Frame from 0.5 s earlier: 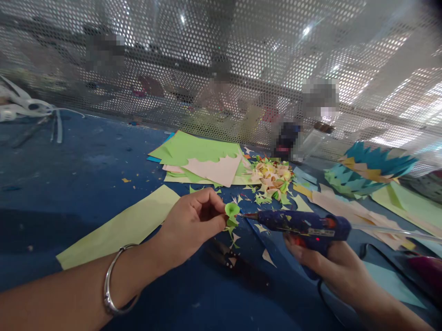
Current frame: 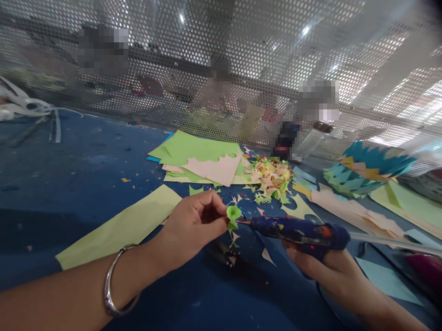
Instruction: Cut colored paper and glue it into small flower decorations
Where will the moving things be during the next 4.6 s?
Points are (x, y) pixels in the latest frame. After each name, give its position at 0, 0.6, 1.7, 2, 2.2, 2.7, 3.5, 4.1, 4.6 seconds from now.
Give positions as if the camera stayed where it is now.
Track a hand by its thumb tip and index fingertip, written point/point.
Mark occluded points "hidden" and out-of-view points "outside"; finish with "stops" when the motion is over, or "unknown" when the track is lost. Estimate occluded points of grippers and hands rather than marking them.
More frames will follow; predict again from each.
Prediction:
dark blue hot glue gun: (304, 235) hidden (303, 234) (306, 220) (309, 226) (302, 226) (330, 254) stops
small green paper flower: (233, 216) (235, 219) (235, 217) (219, 195) (222, 198) (216, 192) (210, 187) (214, 189) (219, 193)
left hand: (232, 220)/(224, 220) (233, 227)/(224, 223) (236, 221)/(225, 221) (221, 199)/(213, 199) (223, 202)/(217, 200) (215, 189)/(210, 193) (210, 187)/(205, 187) (214, 187)/(208, 188) (220, 197)/(212, 196)

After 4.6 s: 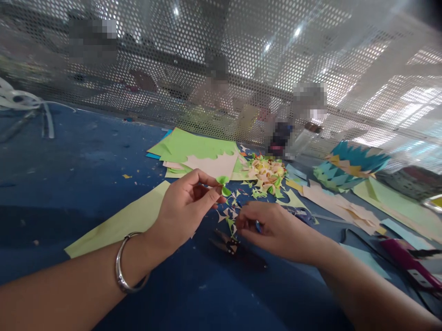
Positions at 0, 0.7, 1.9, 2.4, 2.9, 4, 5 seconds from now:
small green paper flower: (224, 186) (238, 201) stops
left hand: (225, 189)/(217, 189) (241, 205)/(230, 205) (236, 209)/(231, 210) stops
right hand: (247, 231)/(242, 234) (253, 207)/(255, 210) (249, 212)/(250, 215) (247, 211)/(248, 211) stops

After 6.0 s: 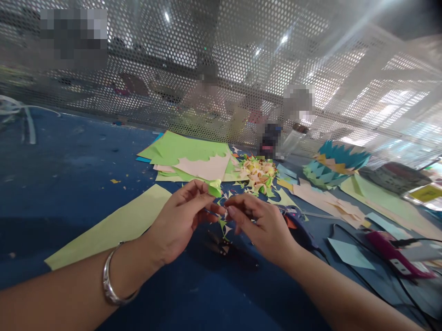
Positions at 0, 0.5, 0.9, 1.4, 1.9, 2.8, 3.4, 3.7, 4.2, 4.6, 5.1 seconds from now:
small green paper flower: (215, 188) (205, 180) (225, 200) (261, 169) hidden hidden hidden hidden hidden hidden hidden
long pale green paper strip: (113, 227) (113, 227) (113, 227) (113, 227) (113, 227) (117, 244) (126, 213) stops
peach paper sheet with scalloped edge: (208, 167) (208, 167) (208, 167) (208, 167) (208, 167) (208, 167) (208, 167) (212, 168) (212, 141) (211, 173) (187, 153)
left hand: (220, 195)/(209, 195) (209, 187)/(201, 189) (225, 203)/(216, 207) (213, 195)/(207, 193) (189, 172)/(186, 173) (163, 201)/(151, 189) (185, 170)/(182, 157) (191, 175)/(188, 161) (207, 169)/(203, 159) (212, 174)/(210, 177) (197, 167)/(195, 169)
right hand: (231, 209)/(227, 211) (225, 217)/(227, 225) (229, 210)/(232, 218) (262, 170)/(263, 177) (274, 168)/(276, 174) (244, 232)/(245, 237) (244, 231)/(245, 235) (243, 232)/(244, 236) (238, 226)/(237, 231) (225, 210)/(223, 211) (208, 209)/(212, 199)

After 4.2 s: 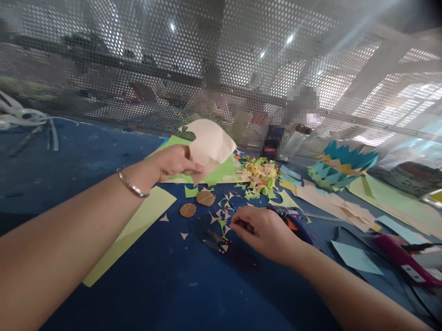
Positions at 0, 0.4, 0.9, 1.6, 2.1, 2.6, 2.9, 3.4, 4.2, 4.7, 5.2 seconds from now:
peach paper sheet with scalloped edge: (209, 145) (207, 174) (186, 156) (216, 162) (217, 171) (222, 180) (224, 180) (207, 171) (204, 171) (215, 171) (223, 178)
round brown cardboard template: (205, 198) (205, 198) (208, 200) (225, 197) (225, 199) (224, 196) (225, 197) (208, 183) (208, 182) (216, 186) (226, 194)
red-handled thread snips: (231, 250) (231, 250) (231, 250) (231, 250) (231, 250) (231, 250) (231, 250) (225, 247) (248, 205) (249, 194) (248, 196)
left hand: (206, 170)/(203, 162) (209, 176)/(208, 179) (197, 169)/(195, 170) (221, 190)/(221, 182) (228, 198)/(222, 192) (228, 194)/(222, 191) (230, 196)/(229, 193) (212, 181)/(213, 179) (213, 181)/(212, 181) (222, 184)/(222, 182) (228, 191)/(229, 189)
right hand: (235, 225)/(235, 230) (223, 210)/(222, 211) (208, 209)/(211, 200) (226, 208)/(227, 190) (224, 211)/(225, 193) (235, 196)/(237, 203) (235, 198)/(240, 208) (228, 252)/(234, 245) (233, 206)/(241, 208) (245, 191)/(245, 203) (244, 193)/(250, 210)

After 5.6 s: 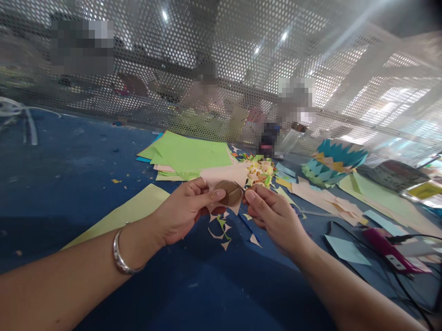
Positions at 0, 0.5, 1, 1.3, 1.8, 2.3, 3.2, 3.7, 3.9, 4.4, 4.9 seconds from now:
peach paper sheet with scalloped edge: (226, 175) (227, 173) (226, 170) (229, 169) (223, 166) (225, 163) (231, 168) (234, 164) (234, 161) (226, 177) (226, 172)
round brown cardboard template: (229, 193) (227, 194) (224, 195) (224, 198) (222, 192) (221, 194) (224, 199) (222, 200) (221, 199) (223, 205) (225, 199)
red-handled thread snips: (248, 193) (247, 194) (246, 195) (244, 197) (244, 196) (243, 197) (244, 198) (242, 200) (241, 198) (249, 202) (255, 199)
left hand: (231, 191)/(231, 187) (229, 190)/(228, 187) (232, 193)/(227, 176) (230, 194)/(224, 176) (226, 189)/(214, 168) (229, 190)/(218, 172) (231, 194)/(223, 175) (230, 197)/(223, 174) (226, 195)/(220, 172) (233, 206)/(228, 178) (241, 202)/(241, 199)
right hand: (246, 192)/(250, 209) (245, 192)/(250, 210) (244, 193)/(249, 210) (243, 194)/(249, 212) (244, 193)/(249, 212) (243, 193)/(248, 212) (243, 195)/(249, 213) (240, 196)/(244, 213) (240, 195)/(243, 212) (232, 206)/(237, 207) (238, 203)/(241, 203)

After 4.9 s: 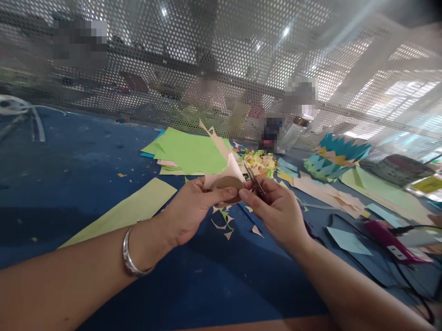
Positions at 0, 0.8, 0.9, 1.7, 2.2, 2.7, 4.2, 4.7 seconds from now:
peach paper sheet with scalloped edge: (229, 162) (245, 167) (245, 166) (241, 166) (257, 164) (272, 151) (270, 172) (269, 174)
round brown cardboard template: (227, 188) (229, 188) (229, 188) (225, 185) (231, 194) stops
red-handled thread snips: (256, 186) (248, 187) (247, 186) (246, 188) (246, 189) stops
left hand: (243, 189)/(243, 187) (242, 191)/(243, 190) (244, 192)/(242, 190) (240, 191)/(239, 186) (247, 202)/(242, 199) (245, 202)/(238, 203) (242, 200)/(244, 194) (241, 202)/(241, 195)
right hand: (240, 192)/(243, 193) (249, 182)/(244, 204) (247, 183)/(245, 205) (248, 184)/(245, 205) (248, 188)/(247, 209) (250, 188)/(248, 209) (249, 191)/(256, 211) (250, 192)/(259, 212)

